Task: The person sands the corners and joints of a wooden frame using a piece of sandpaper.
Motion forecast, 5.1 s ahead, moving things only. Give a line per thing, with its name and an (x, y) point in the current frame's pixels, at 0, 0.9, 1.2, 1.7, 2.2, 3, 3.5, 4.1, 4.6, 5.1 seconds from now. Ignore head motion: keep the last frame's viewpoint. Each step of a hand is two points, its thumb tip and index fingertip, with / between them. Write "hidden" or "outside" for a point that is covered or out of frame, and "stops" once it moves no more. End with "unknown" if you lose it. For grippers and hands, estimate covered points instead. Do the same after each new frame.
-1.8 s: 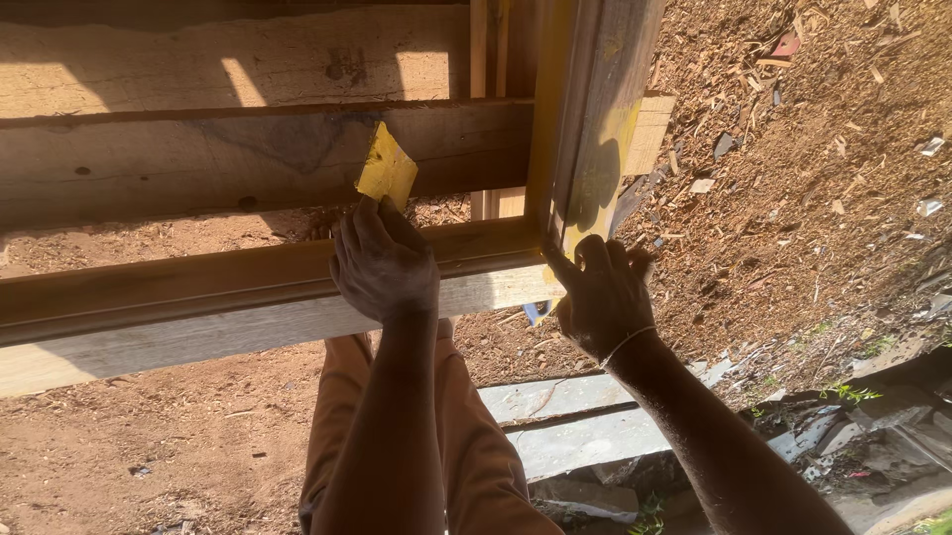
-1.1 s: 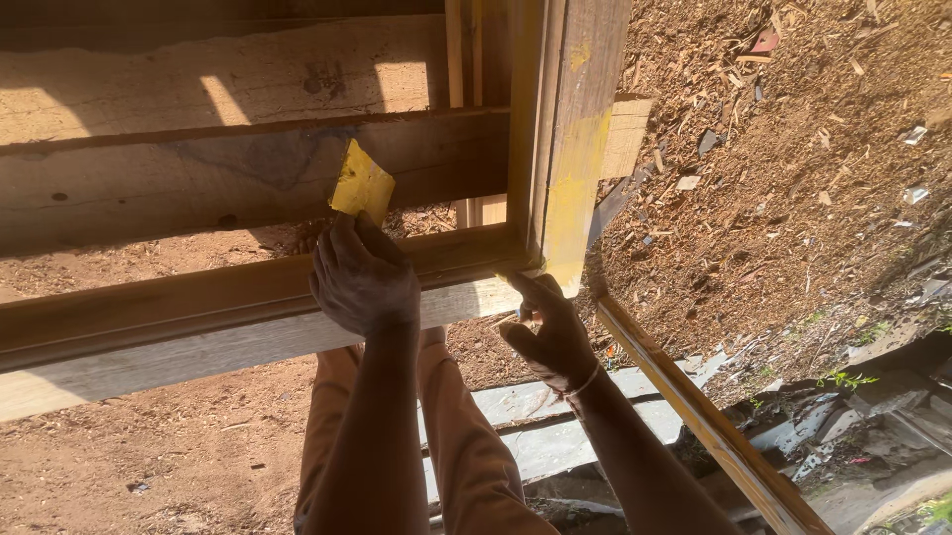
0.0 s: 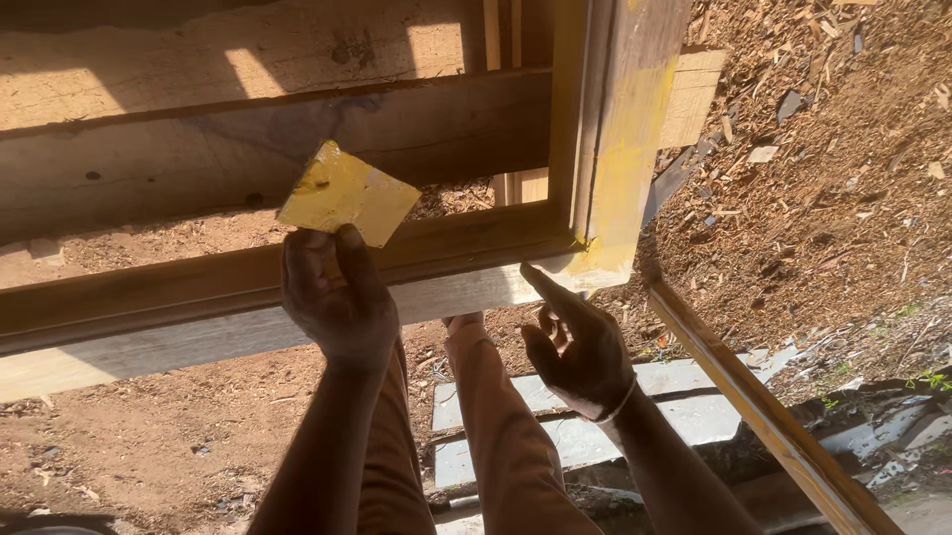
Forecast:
yellow rectangular scraper card (sandpaper-like piece): (348, 196) (370, 228) (537, 209) (556, 187) (560, 201) (557, 218) (576, 253) (519, 238) (594, 241) (594, 247)
left hand: (344, 230)/(343, 235) (375, 261)/(358, 246) (521, 229)/(501, 214) (539, 213)/(523, 186) (540, 229)/(528, 213) (536, 239)/(514, 236) (545, 254)/(561, 248) (507, 243)/(518, 224) (545, 217)/(568, 219) (552, 216)/(581, 216)
right hand: (529, 332)/(530, 267) (643, 246)/(662, 219) (712, 218)/(677, 212) (701, 203)/(660, 205) (696, 200)/(655, 207) (690, 196)/(649, 207) stops

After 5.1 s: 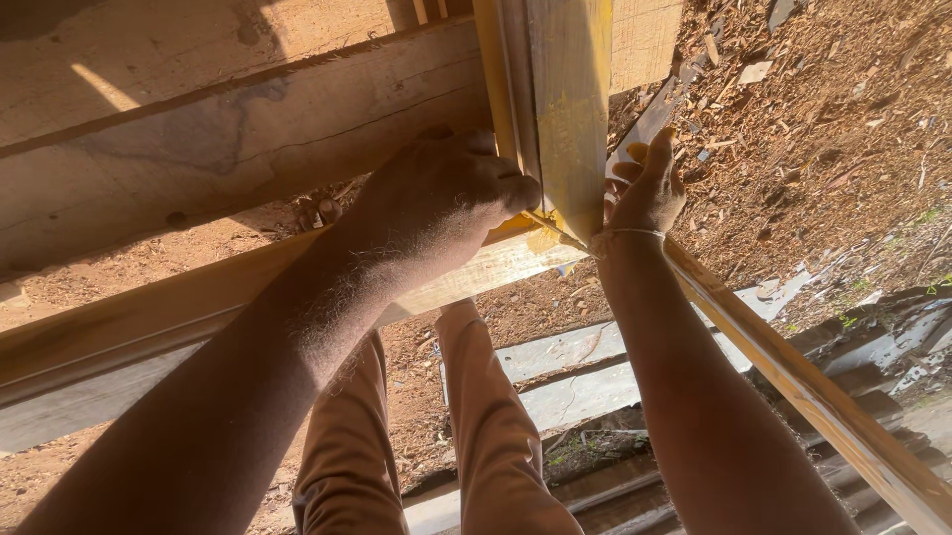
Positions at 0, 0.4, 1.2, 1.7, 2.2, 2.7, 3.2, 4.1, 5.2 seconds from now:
yellow rectangular scraper card (sandpaper-like piece): (550, 227) (423, 201) (308, 244) (365, 265) (556, 229) (542, 223) (575, 229) (555, 248) (501, 330)
left hand: (496, 198)/(530, 193) (397, 199)/(399, 194) (288, 251)/(291, 221) (344, 249)/(352, 231) (522, 204)/(547, 205) (505, 203)/(528, 197) (518, 202)/(549, 203) (511, 215)/(537, 220) (523, 366)/(504, 369)
right hand: (669, 133)/(631, 153) (671, 142)/(641, 149) (595, 267)/(563, 202) (669, 143)/(646, 136) (663, 129)/(634, 129) (657, 128)/(631, 130) (655, 132)/(630, 137) (654, 132)/(630, 137) (601, 393)/(600, 360)

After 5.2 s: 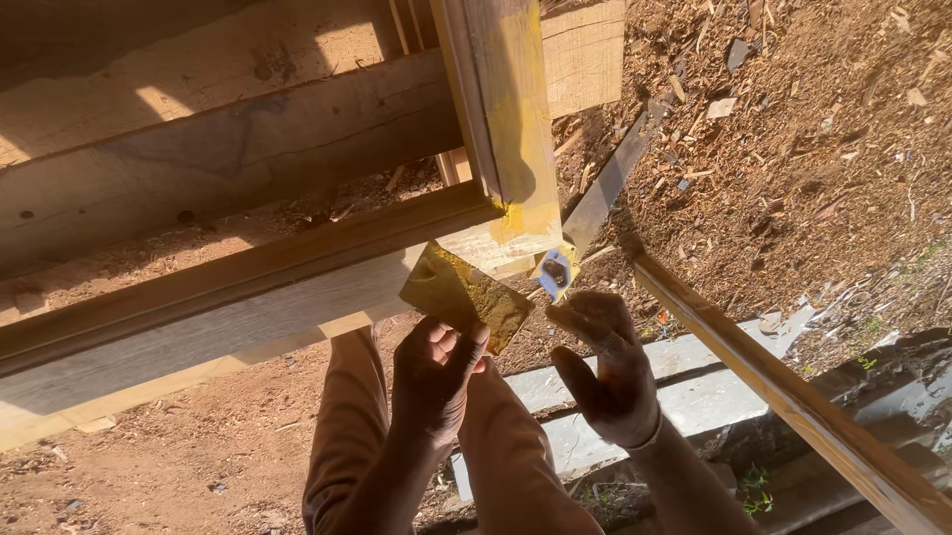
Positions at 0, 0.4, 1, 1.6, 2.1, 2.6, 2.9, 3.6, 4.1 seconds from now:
yellow rectangular scraper card (sandpaper-like piece): (466, 296) (477, 298) (442, 305) (528, 257) (482, 231) (500, 297) (495, 209) (441, 198) (442, 195)
left hand: (484, 326)/(471, 337) (493, 332)/(491, 331) (443, 333)/(450, 337) (502, 330)/(502, 327) (257, 203)/(219, 190) (267, 208)/(224, 198) (271, 206)/(229, 199) (282, 202)/(244, 199) (280, 204)/(241, 198)
right hand: (560, 353)/(552, 312) (576, 333)/(543, 312) (534, 311)/(529, 269) (527, 292)/(525, 235) (495, 273)/(502, 255) (506, 311)/(506, 270) (520, 235)/(500, 212) (435, 187)/(431, 178) (449, 167)/(428, 169)

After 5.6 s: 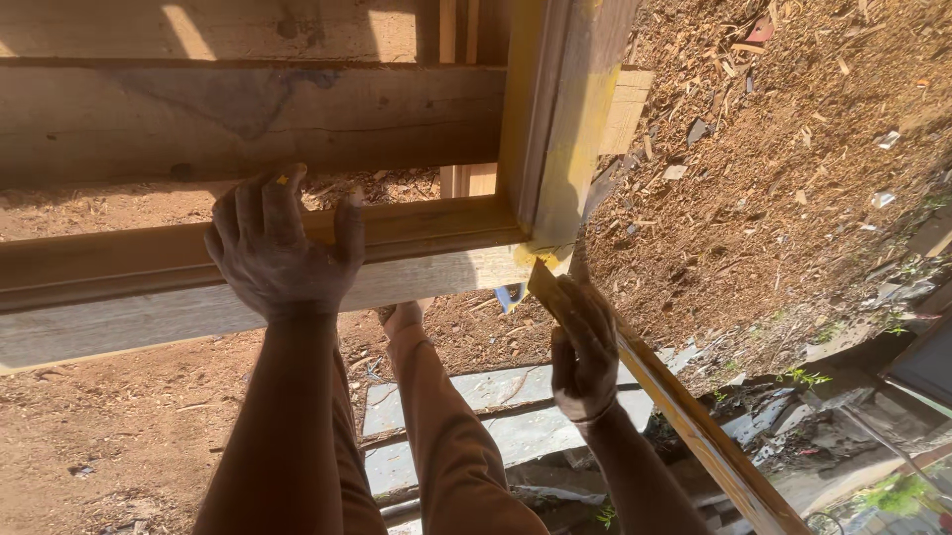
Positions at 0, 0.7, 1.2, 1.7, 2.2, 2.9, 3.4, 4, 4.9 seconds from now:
yellow rectangular scraper card (sandpaper-like piece): (547, 290) (537, 221) (504, 205) (610, 317) (631, 344) (626, 357) (457, 322) (365, 235) (482, 323)
left hand: (348, 193)/(298, 177) (346, 182)/(292, 170) (354, 181)/(304, 158) (375, 181)/(330, 164) (572, 218)/(501, 126) (498, 245)/(453, 214) (453, 357)/(451, 357) (369, 269)/(356, 272) (474, 371)/(463, 369)
right hand: (563, 321)/(543, 294) (562, 239)/(556, 217) (502, 216)/(504, 214) (659, 325)/(627, 297) (680, 354)/(633, 329) (657, 371)/(628, 338) (563, 353)/(588, 287) (587, 284)/(581, 209) (500, 383)/(497, 339)

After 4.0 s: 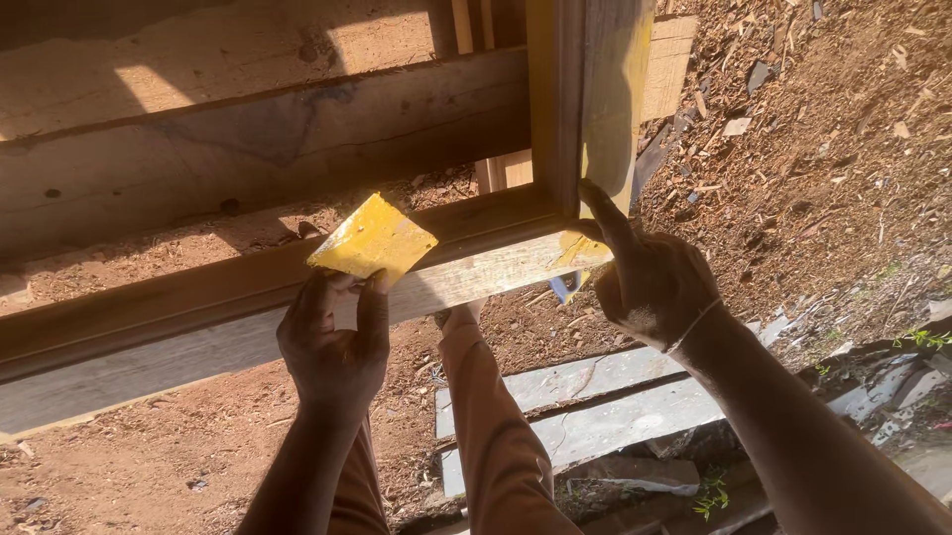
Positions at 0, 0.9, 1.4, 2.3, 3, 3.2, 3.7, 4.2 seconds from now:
yellow rectangular scraper card (sandpaper-like piece): (373, 242) (508, 318) (503, 322) (307, 175) stops
left hand: (381, 277)/(370, 280) (506, 369)/(494, 368) (494, 381)/(481, 388) (319, 223)/(312, 232) (313, 220)/(305, 229) stops
right hand: (620, 265)/(599, 185) (529, 380)/(516, 335) (562, 365)/(535, 328) (618, 254)/(574, 215) (622, 257)/(564, 214) (615, 270)/(558, 219) (613, 236)/(561, 209) (610, 236)/(571, 206)

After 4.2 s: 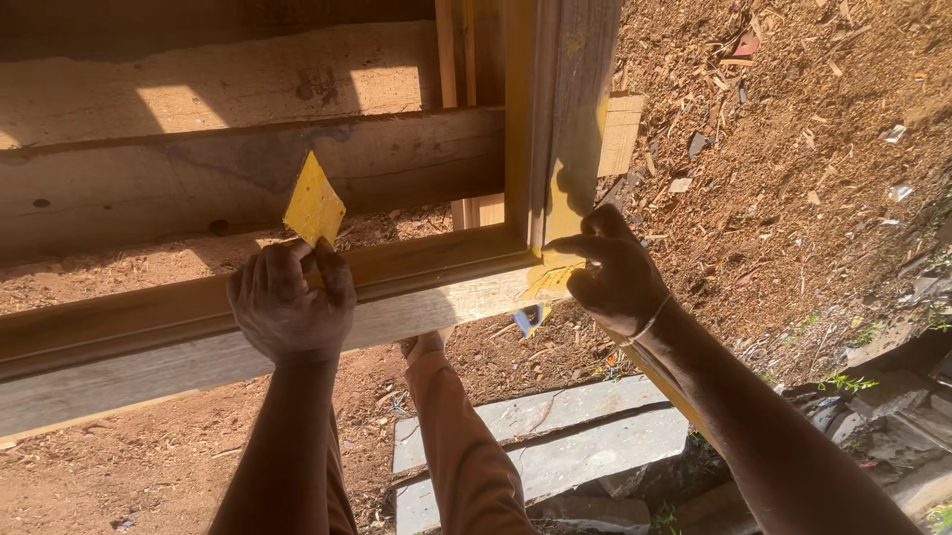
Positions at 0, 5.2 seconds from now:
yellow rectangular scraper card (sandpaper-like piece): (314, 202) (502, 206)
left hand: (316, 239)/(309, 253) (488, 224)/(505, 206)
right hand: (584, 273)/(552, 245) outside

